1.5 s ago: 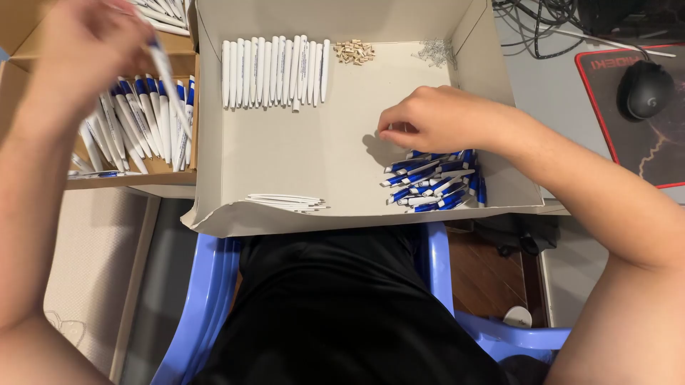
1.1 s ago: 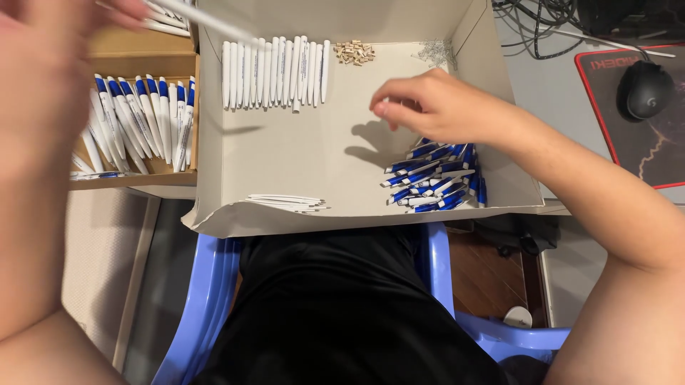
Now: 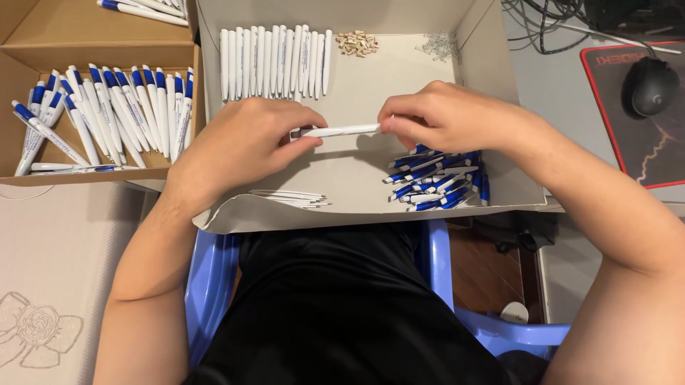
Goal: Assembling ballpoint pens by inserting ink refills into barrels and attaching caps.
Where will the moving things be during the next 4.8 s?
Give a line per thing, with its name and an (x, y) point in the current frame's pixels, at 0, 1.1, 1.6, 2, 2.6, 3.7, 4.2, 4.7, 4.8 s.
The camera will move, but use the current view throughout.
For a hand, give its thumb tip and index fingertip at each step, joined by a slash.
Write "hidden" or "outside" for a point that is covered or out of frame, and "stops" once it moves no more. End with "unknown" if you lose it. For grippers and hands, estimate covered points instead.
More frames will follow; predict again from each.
white pen barrel: (366, 128) (370, 132) (370, 137) (370, 133) (372, 133) (372, 134) (371, 136) (374, 141) (375, 144)
blue pen cap with white clip: (306, 134) (310, 142) (310, 142) (311, 141) (313, 142) (313, 143) (313, 144) (315, 154) (314, 157)
left hand: (317, 140)/(321, 133) (316, 151)/(314, 161) (315, 150)/(318, 157) (315, 150)/(318, 157) (316, 151)/(318, 158) (316, 152)/(318, 159) (317, 153)/(319, 160) (320, 162)/(318, 171) (319, 165)/(317, 173)

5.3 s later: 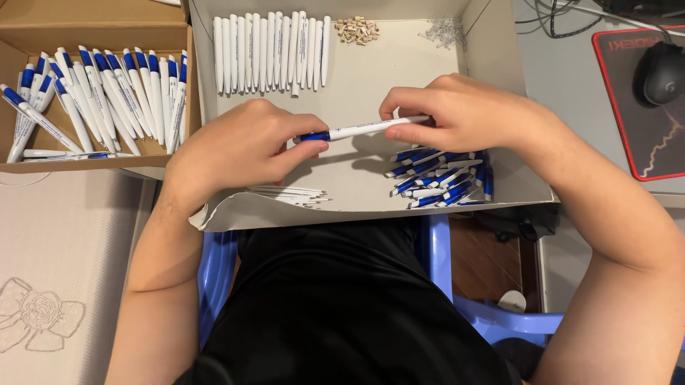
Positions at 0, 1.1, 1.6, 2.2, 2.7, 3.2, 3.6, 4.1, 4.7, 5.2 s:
white pen barrel: (378, 126) (380, 122) (381, 123) (381, 123) (382, 124) (382, 117) (380, 116) (379, 113) (377, 104) (384, 92)
blue pen cap with white clip: (314, 137) (317, 135) (318, 135) (318, 136) (319, 135) (319, 129) (324, 129) (324, 127) (317, 116) (310, 97)
left hand: (317, 144)/(319, 154) (317, 144)/(324, 147) (319, 143)/(324, 148) (318, 143)/(326, 147) (319, 144)/(328, 146) (318, 139)/(329, 131) (316, 130)/(323, 143) (317, 121)/(309, 157) (325, 119)/(312, 144) (315, 104)/(313, 122)
right hand: (394, 124)/(396, 129) (395, 121)/(390, 122) (394, 123)/(389, 124) (393, 121)/(387, 125) (393, 119)/(386, 127) (393, 120)/(393, 117) (392, 120)/(392, 116) (388, 116)/(388, 111) (392, 106)/(390, 103) (394, 100)/(392, 93)

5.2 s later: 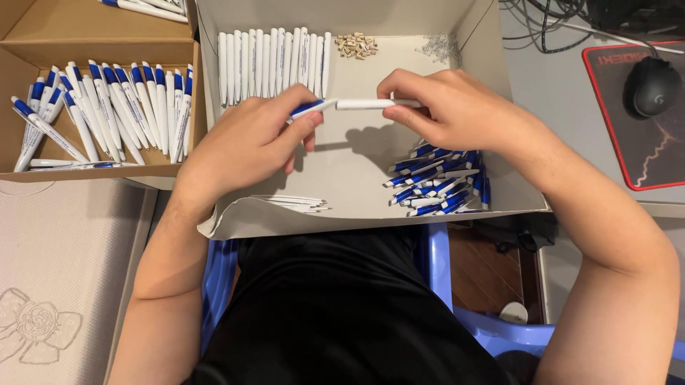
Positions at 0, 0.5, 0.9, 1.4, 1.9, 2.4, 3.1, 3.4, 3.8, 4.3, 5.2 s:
white pen barrel: (380, 104) (384, 92) (376, 120) (377, 128) (393, 91) (412, 74) (348, 150) (350, 166) (393, 85) (475, 8) (420, 24)
blue pen cap with white clip: (309, 108) (290, 88) (302, 107) (309, 114) (239, 68) (209, 86) (247, 114) (296, 144) (290, 163) (286, 174) (286, 127)
thin white ink refill: hidden hidden hidden hidden (334, 92) (309, 100) (315, 139) (320, 160) (291, 174) (280, 190) (276, 190)
left hand: (314, 114)/(312, 132) (313, 103)/(289, 108) (328, 139)/(316, 127) (331, 145)/(308, 134) (285, 91)/(259, 93) (256, 102)/(218, 111) (277, 135)/(259, 130) (302, 158)/(279, 154) (274, 164)/(262, 170) (268, 179)/(252, 173) (298, 146)/(263, 134)
right hand: (390, 111)/(388, 104) (394, 102)/(393, 97) (388, 128)/(384, 121) (388, 136)/(383, 128) (404, 100)/(401, 94) (420, 89)/(418, 80) (356, 159)/(354, 156) (356, 174)/(352, 171) (404, 92)/(392, 93) (485, 20)/(482, 1) (440, 26)/(421, 13)

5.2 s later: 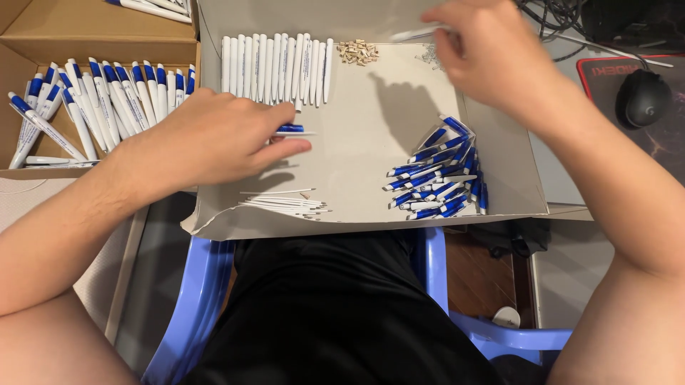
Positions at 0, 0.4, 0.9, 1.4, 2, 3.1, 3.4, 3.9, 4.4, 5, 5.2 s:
white pen barrel: (425, 32) (334, 31) (274, 50) (217, 69) hidden (223, 78) stops
blue pen cap with white clip: (290, 129) (272, 99) (190, 16) (185, 16) (296, 78) (356, 111) (351, 103) (354, 83) (343, 53) (361, 76) (361, 76)
left hand: (303, 149)/(267, 136) (264, 108)/(247, 112) (180, 28)/(201, 39) (180, 29)/(196, 42) (297, 89)/(291, 76) (358, 105)/(376, 94) (353, 89)/(368, 79) (352, 73)/(367, 60) (335, 34)/(346, 19) (349, 67)/(352, 60) (346, 92)/(354, 53)
right hand: (444, 34)/(425, 21) (336, 41)/(354, 42) (239, 54)/(240, 66) (235, 84)/(229, 69) (343, 46)/(329, 70) (352, 128)/(338, 126) (351, 128)/(337, 127) (356, 119)/(333, 109) (363, 108)/(336, 110) (366, 74)/(347, 105) (371, 91)/(356, 102)

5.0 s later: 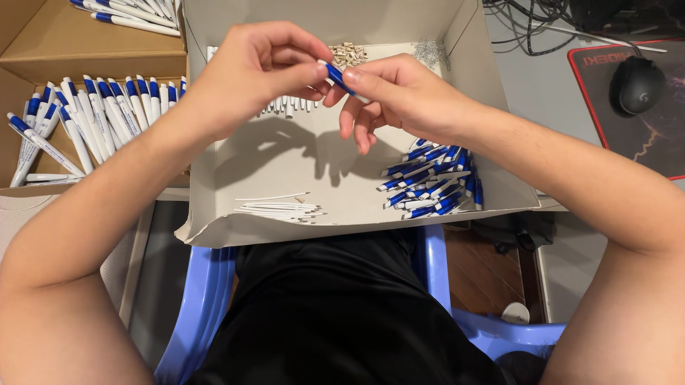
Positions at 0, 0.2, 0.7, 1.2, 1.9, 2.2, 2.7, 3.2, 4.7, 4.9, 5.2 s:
blue pen cap with white clip: (340, 79) (341, 79) (442, 172) hidden hidden hidden hidden hidden hidden hidden hidden
bunch of white ink refills: (278, 211) (278, 211) (278, 211) (280, 213) (282, 197) (284, 200) (278, 200) (276, 194) stops
left hand: (328, 72)/(331, 64) (326, 96)/(331, 57) (237, 212)/(232, 199) (250, 212)/(241, 204) (273, 218)/(269, 182) (278, 233)/(279, 187) (301, 170)/(300, 186) (294, 172)/(288, 185) unknown
right hand: (345, 77)/(330, 109) (352, 94)/(339, 105) (440, 175)/(446, 179) (447, 186)/(462, 180) (423, 153)/(414, 130) (426, 160)/(419, 129) (406, 166)/(404, 144) (406, 167)/(402, 146) (396, 170)/(398, 153) stops

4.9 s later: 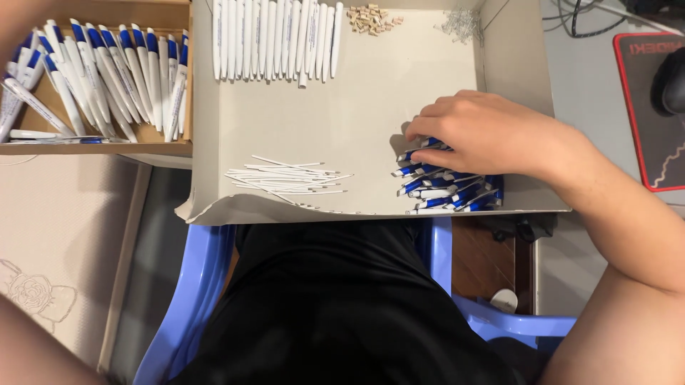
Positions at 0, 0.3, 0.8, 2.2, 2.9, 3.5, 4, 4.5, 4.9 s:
white pen with blue cap: (164, 81) (164, 81) (166, 82) (291, 55) (371, 105) (375, 99) (377, 102) (378, 107) (382, 98)
right hand: (415, 160)/(416, 144) (415, 156)/(415, 142) (413, 153)/(415, 144) (412, 118)/(394, 67) (398, 110)/(393, 106) (398, 105)/(396, 104) (404, 97)/(408, 119) (403, 100)/(405, 121) (403, 99)/(402, 112)

